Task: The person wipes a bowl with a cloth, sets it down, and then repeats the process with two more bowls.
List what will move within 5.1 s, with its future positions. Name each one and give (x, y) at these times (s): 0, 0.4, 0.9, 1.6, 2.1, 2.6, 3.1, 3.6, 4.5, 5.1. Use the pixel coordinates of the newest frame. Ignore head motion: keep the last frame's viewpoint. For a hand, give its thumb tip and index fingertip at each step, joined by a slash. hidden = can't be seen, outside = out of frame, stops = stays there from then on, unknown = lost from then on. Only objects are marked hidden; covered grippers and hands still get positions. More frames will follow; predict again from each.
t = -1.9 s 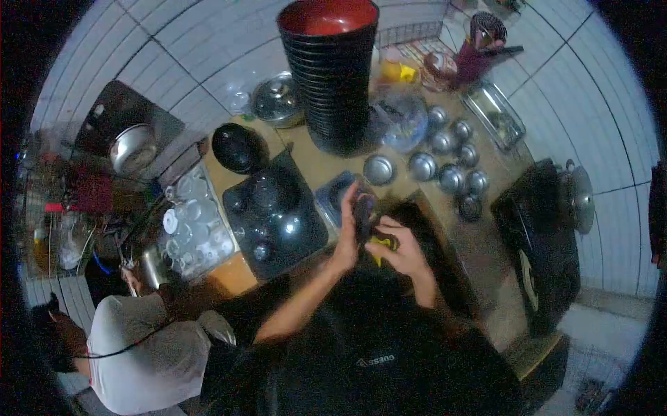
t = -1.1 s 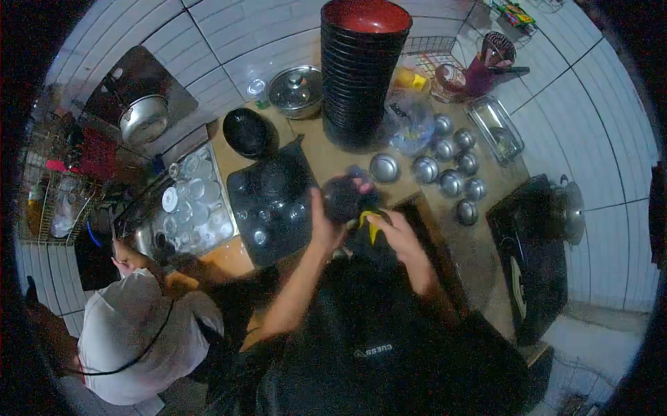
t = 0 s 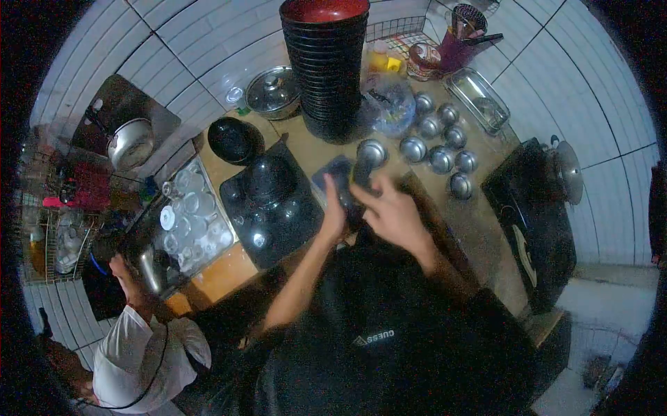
black and yellow cloth: (360, 192) (363, 197) (373, 233) (405, 224) (416, 230) (408, 220) (408, 226) (412, 218) (398, 222) (375, 251)
small black bowl: (349, 199) (355, 195) (365, 201) (390, 198) (398, 209) (356, 191) (342, 181) stops
left hand: (324, 173)/(353, 170) (335, 172)/(359, 173) (377, 209)/(372, 178) (395, 204)/(379, 175) (386, 212)/(373, 208) (345, 192)/(338, 188) (329, 184)/(318, 183) (340, 188)/(334, 183) (233, 192)/(225, 187) (235, 198)/(228, 184)
right hand: (368, 214)/(354, 189) (373, 199)/(367, 174) (371, 222)/(366, 214) (399, 207)/(398, 213) (409, 211)/(408, 218) (403, 208)/(402, 203) (406, 214)/(406, 209) (409, 205)/(406, 203) (394, 210)/(394, 206) (372, 242)/(375, 238)

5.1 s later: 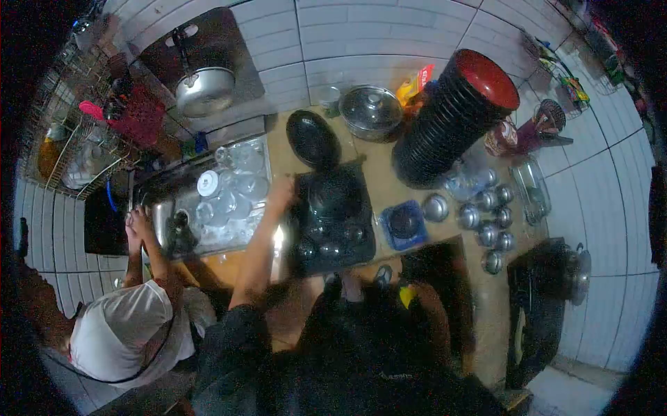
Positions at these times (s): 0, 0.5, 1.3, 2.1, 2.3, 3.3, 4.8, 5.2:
black and yellow cloth: (406, 295) (389, 298) (389, 298) (429, 288) (458, 266) (487, 274) (475, 294) (481, 288)
small black bowl: hidden (300, 183) (278, 163) (388, 233) (429, 246) (485, 259) (472, 265) (478, 267)
left hand: (293, 196)/(291, 180) (302, 197)/(291, 167) (260, 169)/(256, 150) (372, 212)/(408, 210) (414, 226)/(438, 228) (484, 246)/(497, 240) (468, 252)/(480, 242) (471, 248)/(476, 240)
right hand: (409, 288)/(409, 283) (394, 289)/(393, 288) (395, 287)/(390, 285) (440, 284)/(442, 271) (461, 275)/(468, 254) (488, 282)/(495, 257) (473, 305)/(476, 282) (483, 284)/(483, 269)

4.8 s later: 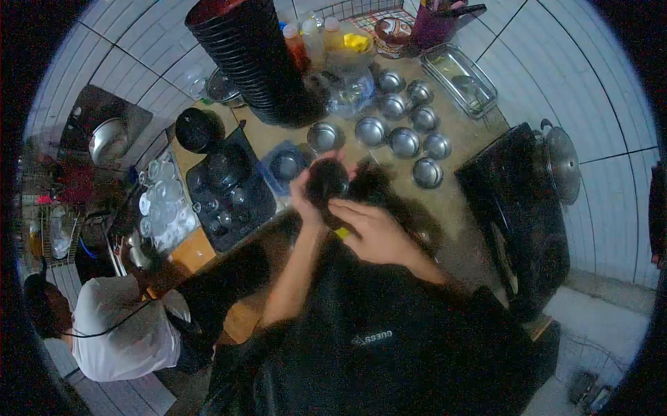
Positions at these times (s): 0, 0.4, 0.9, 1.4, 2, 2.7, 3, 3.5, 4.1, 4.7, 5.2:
black and yellow cloth: (340, 219) (358, 209) (371, 206) (351, 194) (330, 190) (360, 198) (355, 237) (374, 222) (342, 199) (318, 198) (291, 200)
small black bowl: (327, 183) (344, 183) (345, 189) (336, 177) (330, 172) (345, 184) (354, 190) (356, 198) (316, 194) (319, 195) (280, 187)
left hand: (303, 170)/(334, 152) (310, 164)/(333, 152) (312, 159)/(350, 151) (297, 148)/(338, 138) (285, 142)/(342, 138) (330, 175)/(332, 151) (360, 200)/(347, 159) (357, 218)/(358, 168) (277, 177)/(310, 159) (293, 170)/(328, 165) (250, 167)/(281, 161)
right hand: (346, 234)/(334, 203) (354, 203)/(357, 184) (374, 185)/(368, 181) (365, 196)/(360, 161) (345, 229)/(320, 193) (360, 214)/(362, 168) (361, 235)/(354, 207) (392, 205)/(390, 202) (349, 214)/(338, 173) (340, 220)/(319, 185) (307, 206)/(289, 173)

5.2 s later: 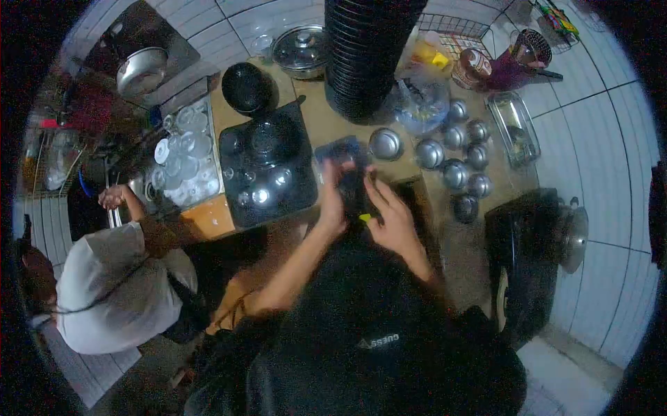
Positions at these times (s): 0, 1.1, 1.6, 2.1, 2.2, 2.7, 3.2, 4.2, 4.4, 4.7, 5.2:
black and yellow cloth: (361, 208) (371, 212) (380, 200) (382, 180) (381, 183) (379, 188) (404, 187) (401, 191) (399, 193) (397, 197) (399, 200)
small black bowl: (351, 191) (367, 176) (353, 171) (375, 173) (375, 171) (374, 159) (361, 167) (349, 165) (350, 163) (346, 166) (343, 162)
left hand: (326, 160)/(358, 164) (336, 153)/(348, 151) (338, 146)/(356, 150) (371, 145)/(374, 147) (372, 143)/(380, 148) (366, 134)/(375, 139) (346, 146)/(341, 149) (339, 169)/(325, 148) (333, 169)/(329, 149) (334, 166)/(331, 153) (304, 152)/(294, 146)
right hand: (373, 219)/(368, 181) (381, 186)/(377, 190) (388, 185)/(387, 173) (392, 193)/(393, 173) (389, 197)/(388, 177) (384, 189)/(379, 174) (410, 176)/(402, 166) (410, 184)/(401, 173) (409, 184)/(401, 174) stops

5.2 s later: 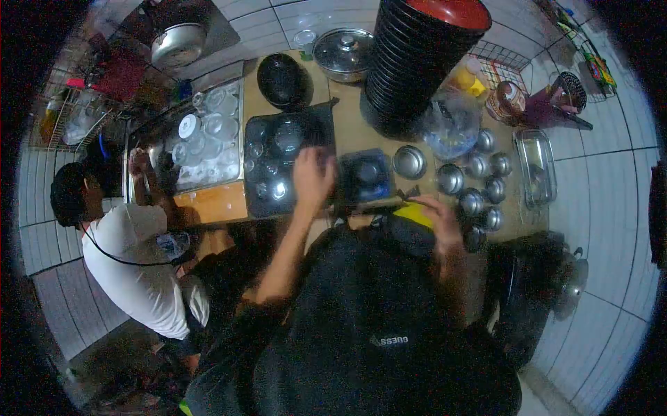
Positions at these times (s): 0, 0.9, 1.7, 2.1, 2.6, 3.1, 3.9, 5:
black and yellow cloth: (413, 223) (410, 238) (330, 220) (339, 228) (366, 232) (371, 231) (376, 229) (373, 211)
small black bowl: hidden hidden hidden hidden hidden (264, 130) (224, 106) (369, 202)
left hand: (330, 159)/(322, 151) (304, 139)/(293, 128) outside/(448, 406) outside (258, 138)/(255, 138) (260, 135)/(256, 114) (233, 109)/(226, 95) (366, 182)/(393, 185)
right hand: (423, 209)/(415, 201) (431, 252)/(400, 250) (327, 216)/(324, 207) (338, 227)/(335, 214) (373, 235)/(368, 228) (382, 248)/(381, 237) (390, 235)/(390, 220) (367, 230)/(382, 198)

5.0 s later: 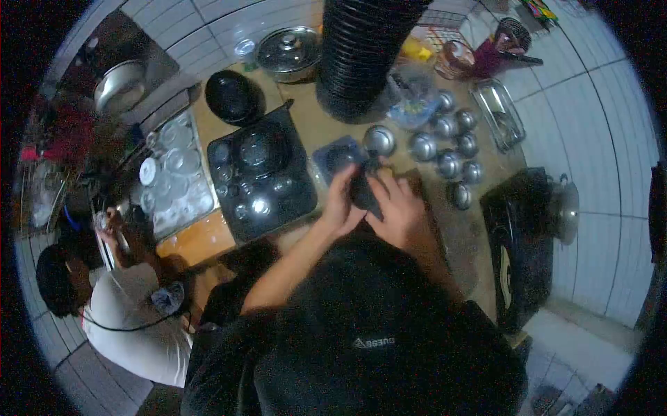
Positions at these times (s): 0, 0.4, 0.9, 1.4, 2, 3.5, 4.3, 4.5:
black and yellow cloth: (367, 194) (359, 206) (351, 201) (360, 202) (355, 219) (402, 200) (372, 219) (374, 208)
small black bowl: (361, 187) (363, 178) (356, 174) (359, 184) (353, 183) (350, 180) (352, 197) (354, 196)
left hand: (352, 168)/(379, 164) (344, 165)/(371, 156) (337, 167)/(359, 154) (344, 173)/(365, 159) (333, 170)/(358, 159) (311, 153)/(364, 150) (318, 156)/(384, 168) (315, 155)/(379, 165)
right hand: (367, 215)/(372, 179) (355, 221)/(349, 186) (353, 224)/(344, 181) (364, 216)/(359, 180) (358, 241)/(349, 200) (400, 206)/(415, 178) (368, 238)/(369, 196) (369, 238)/(369, 203)

